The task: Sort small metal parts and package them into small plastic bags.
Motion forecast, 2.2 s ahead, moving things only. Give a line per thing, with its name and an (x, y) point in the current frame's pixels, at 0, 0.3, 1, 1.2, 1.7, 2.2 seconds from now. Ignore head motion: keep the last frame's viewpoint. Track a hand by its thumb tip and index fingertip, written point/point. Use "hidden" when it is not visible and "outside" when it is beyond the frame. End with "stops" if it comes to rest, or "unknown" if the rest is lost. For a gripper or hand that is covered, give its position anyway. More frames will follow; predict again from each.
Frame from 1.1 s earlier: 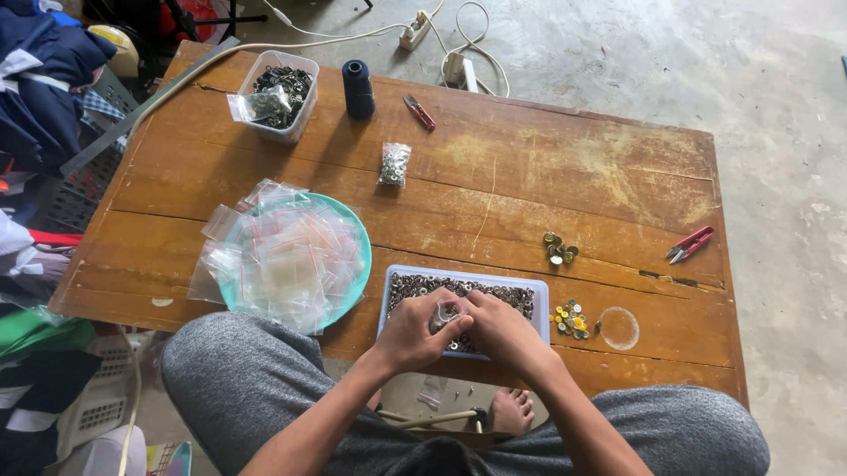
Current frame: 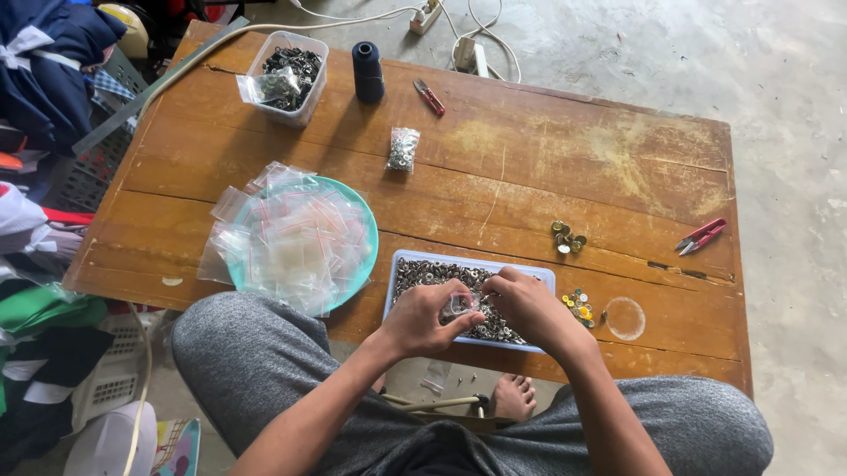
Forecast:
right hand: (493, 302)/(488, 298) (493, 300)/(487, 297) (493, 286)/(482, 273) (485, 295)/(473, 279) (481, 297)/(465, 291) (486, 294)/(469, 283)

